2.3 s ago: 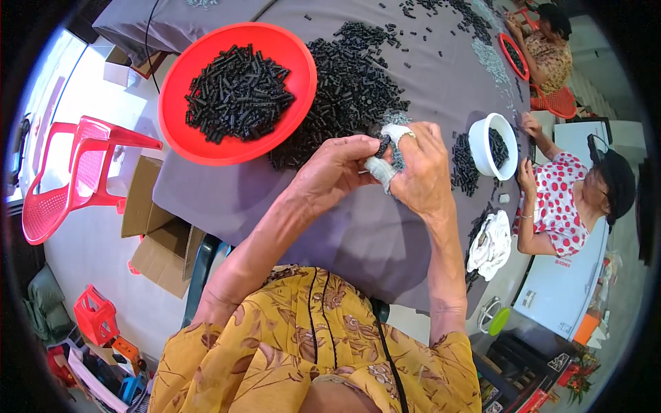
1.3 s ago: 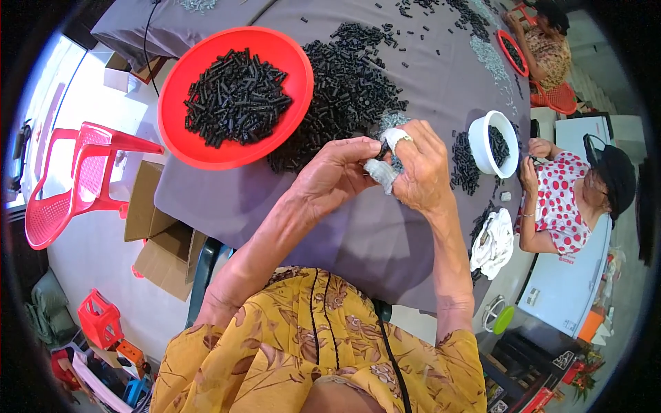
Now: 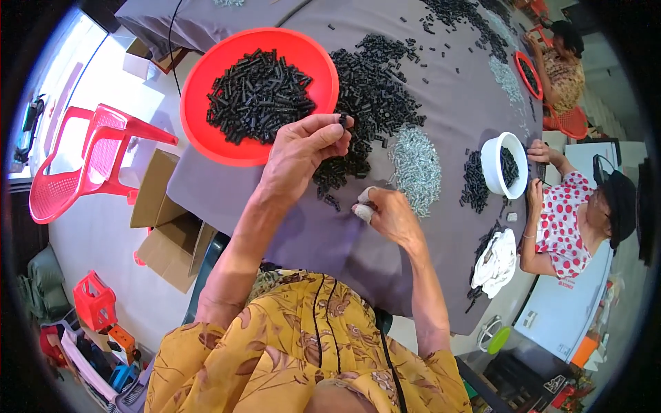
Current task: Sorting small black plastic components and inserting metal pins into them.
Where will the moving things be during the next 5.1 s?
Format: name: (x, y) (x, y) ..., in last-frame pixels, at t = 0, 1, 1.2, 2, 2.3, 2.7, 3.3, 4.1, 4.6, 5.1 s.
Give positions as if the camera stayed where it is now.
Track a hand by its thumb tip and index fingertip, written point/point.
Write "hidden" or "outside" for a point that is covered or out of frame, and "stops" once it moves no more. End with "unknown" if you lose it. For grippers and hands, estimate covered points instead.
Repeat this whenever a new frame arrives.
small black plastic component: hidden hidden hidden hidden (400, 147) (387, 168) (358, 167) (319, 165) (330, 169) (341, 172)
left hand: (338, 125)/(347, 122) (261, 101)/(259, 88) (287, 122)/(287, 108) (380, 194)/(386, 174) (370, 161)/(371, 145) (380, 176)/(385, 161) (363, 220)/(370, 211) (313, 164)/(321, 161) (324, 172)/(331, 166) (337, 176)/(343, 170)
right hand: (358, 209)/(368, 206) (357, 201)/(362, 196) (359, 204)/(365, 197) (388, 143)/(391, 143) (401, 144)/(397, 141) (395, 169)/(392, 156) (369, 212)/(367, 198) (363, 190)/(359, 178) (356, 186)/(356, 180) (401, 187)/(398, 180)

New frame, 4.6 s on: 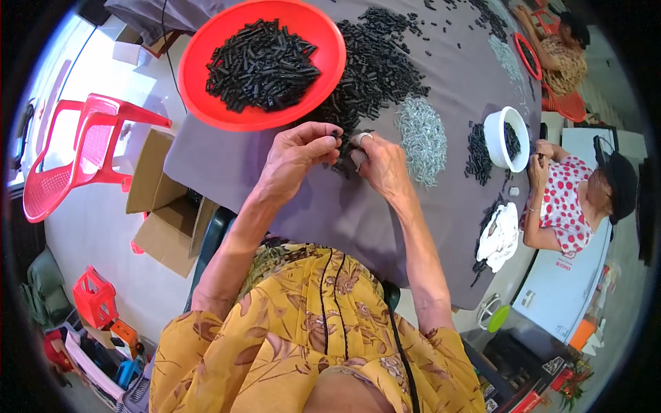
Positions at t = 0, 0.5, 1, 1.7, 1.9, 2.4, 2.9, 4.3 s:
small black plastic component: (336, 135) (347, 138) (376, 139) (386, 159) (389, 174) (353, 122) (334, 111) (403, 116)
small metal pin: hidden hidden hidden (392, 160) (395, 174) hidden hidden hidden
left hand: (330, 137)/(336, 132) (343, 142)/(349, 137) (372, 145)/(376, 138) (381, 164)/(386, 154) (383, 180)/(388, 169) (345, 130)/(351, 120) (330, 117)/(336, 108) (401, 124)/(403, 111)
right hand: (361, 155)/(361, 148) (406, 156)/(403, 149) (404, 150)/(403, 143) (394, 163)/(396, 155) (396, 178)/(397, 164) (391, 151)/(389, 142) (351, 159)/(348, 150) (415, 126)/(419, 114)

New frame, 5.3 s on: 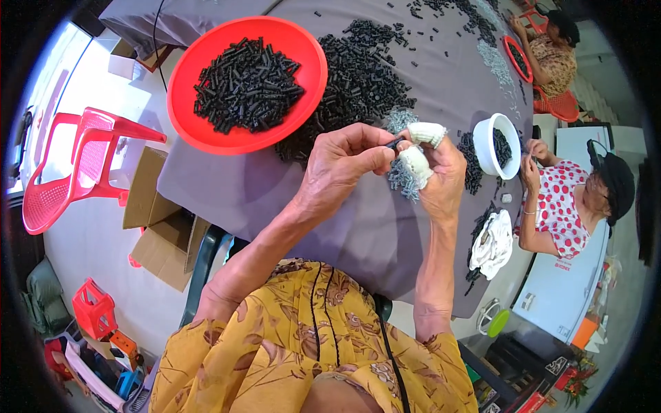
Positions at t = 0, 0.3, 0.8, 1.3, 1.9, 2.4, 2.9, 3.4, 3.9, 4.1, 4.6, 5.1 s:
small black plastic component: (391, 145) (388, 145) (387, 139) (390, 148) (388, 154) (386, 160) (352, 110) hidden hidden hidden hidden hidden
small black plastic component: (354, 149) (354, 149) (354, 149) (354, 149) (354, 149) (354, 149) (354, 149) (354, 149) (358, 152) (359, 154) (364, 158) (370, 156)
left hand: (391, 154)/(394, 144) (388, 154)/(391, 146) (383, 144)/(385, 137) (380, 139)/(391, 142) (382, 147)/(389, 151) (380, 151)/(385, 152) (340, 109)/(347, 112) (249, 89)/(247, 84) (340, 147)/(345, 137) (354, 172)/(364, 161) (360, 165)/(360, 157) (364, 162)/(368, 153)
right hand: (400, 145)/(405, 135) (395, 145)/(401, 136) (390, 160)/(402, 126) (393, 152)/(402, 134) (383, 166)/(396, 141) (379, 169)/(392, 149) (387, 155)/(402, 131) (365, 155)/(360, 142) (366, 155)/(362, 148) (363, 171)/(358, 170) (399, 172)/(399, 162) (388, 166)/(390, 159)

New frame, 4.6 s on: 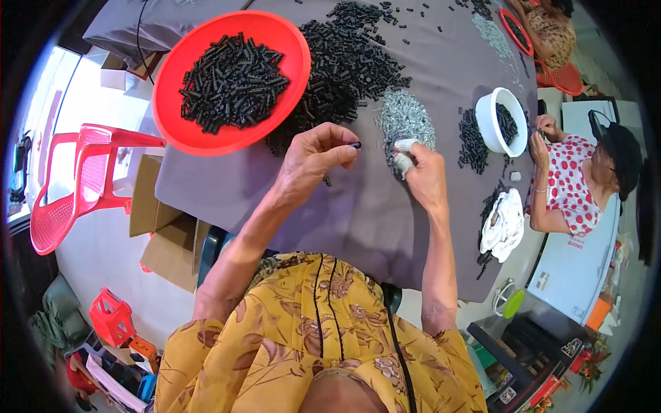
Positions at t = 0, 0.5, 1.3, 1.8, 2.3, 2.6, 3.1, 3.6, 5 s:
small black plastic component: (356, 145) (362, 142) (374, 158) (369, 158) (298, 145) (301, 154) (337, 138) (356, 152) (353, 152)
small black plastic cap: hidden hidden hidden hidden hidden hidden (358, 143) hidden (382, 144)
small metal pin: hidden (375, 146) (381, 158) hidden hidden hidden hidden hidden hidden
left hand: (354, 151)/(354, 144) (358, 149)/(361, 139) (366, 164)/(372, 153) (368, 168)/(372, 156) (294, 147)/(297, 138) (301, 159)/(304, 152) (337, 143)/(339, 137) (358, 156)/(360, 149) (358, 149)/(360, 133)
right hand: (398, 155)/(398, 145) (386, 150)/(388, 143) (380, 162)/(386, 165) (380, 143)/(381, 147) (347, 173)/(347, 161) (334, 161)/(330, 151) (365, 153)/(366, 140) (379, 167)/(379, 159) (387, 153)/(394, 134)

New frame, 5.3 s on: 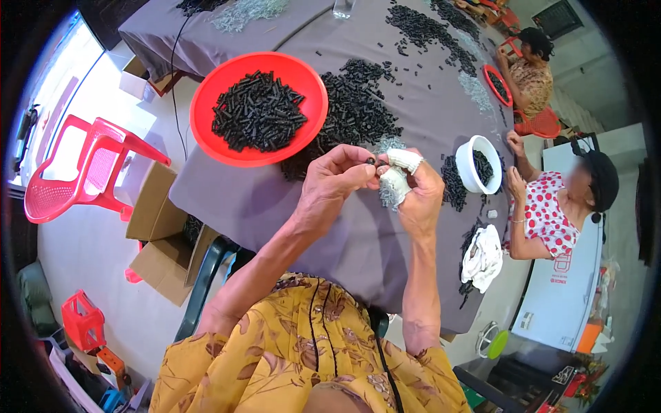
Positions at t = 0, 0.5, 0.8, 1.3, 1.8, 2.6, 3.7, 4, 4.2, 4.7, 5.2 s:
small black plastic component: (370, 161) (368, 147) (368, 151) (364, 146) (375, 154) (375, 162) (372, 160) (369, 154) (368, 153) (371, 158) (370, 162)
small black plastic cap: (379, 165) (377, 160) (376, 157) (376, 155) (382, 153) (381, 159) (378, 154) (373, 148) (373, 147) (375, 150) (375, 154)
left hand: (368, 167)/(370, 158) (370, 153)/(370, 146) (370, 158)/(370, 148) (366, 152)/(366, 143) (373, 161)/(375, 151) (374, 170)/(377, 160) (370, 167)/(373, 163) (367, 159)/(368, 154) (366, 157)/(368, 152) (360, 150)/(370, 152) (362, 156)/(370, 161)
right hand: (379, 171)/(383, 157) (383, 164)/(385, 148) (378, 165)/(380, 147) (375, 163)/(380, 150) (387, 154)/(389, 148) (386, 163)/(389, 152) (379, 163)/(382, 149) (376, 174)/(383, 142) (378, 169)/(383, 139) (372, 167)/(378, 142) (369, 168)/(380, 152)

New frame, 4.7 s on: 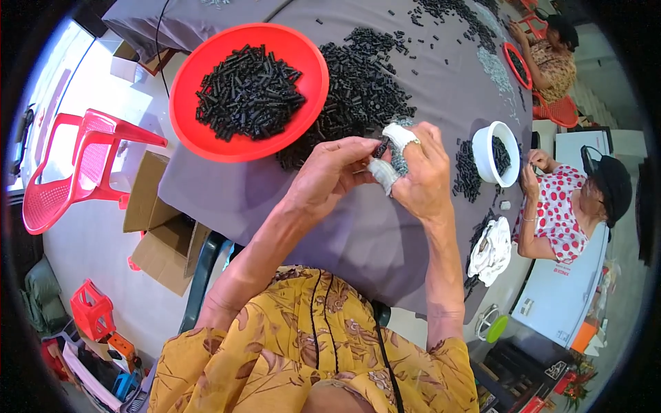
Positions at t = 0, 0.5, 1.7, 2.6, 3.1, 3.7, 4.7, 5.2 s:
small black plastic component: hidden hidden hidden hidden hidden hidden (335, 180) (383, 174)
left hand: (367, 143)/(378, 145) (368, 149)/(379, 154) (374, 161)/(379, 161) (324, 113)/(327, 108) (275, 99)/(269, 90) outside outside (379, 200)/(382, 192)
right hand: (381, 161)/(389, 134) (377, 163)/(391, 146) (383, 173)/(389, 164) (364, 174)/(376, 156) (330, 191)/(340, 186) (354, 169)/(358, 162) (338, 190)/(339, 177) (387, 175)/(383, 163)

